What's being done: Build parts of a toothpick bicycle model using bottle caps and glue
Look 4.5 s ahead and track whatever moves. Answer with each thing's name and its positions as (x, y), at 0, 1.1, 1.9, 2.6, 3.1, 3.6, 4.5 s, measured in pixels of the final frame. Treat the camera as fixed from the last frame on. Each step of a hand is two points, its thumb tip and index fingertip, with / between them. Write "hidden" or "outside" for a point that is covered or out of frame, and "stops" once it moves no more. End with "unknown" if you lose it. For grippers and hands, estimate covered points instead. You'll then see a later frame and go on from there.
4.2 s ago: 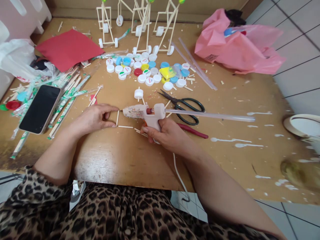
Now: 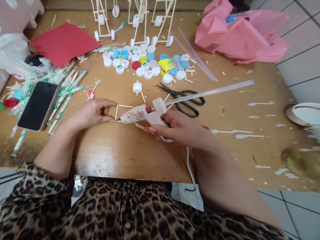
white hot glue gun: (150, 115) (149, 114) (149, 114) (162, 105) (238, 97) (221, 90) (221, 97)
right hand: (146, 128)/(153, 132) (145, 128)/(154, 131) (145, 127)/(152, 129) (154, 116)/(157, 116) (229, 93)/(231, 104) (219, 82)/(214, 97) (131, 104)/(129, 106)

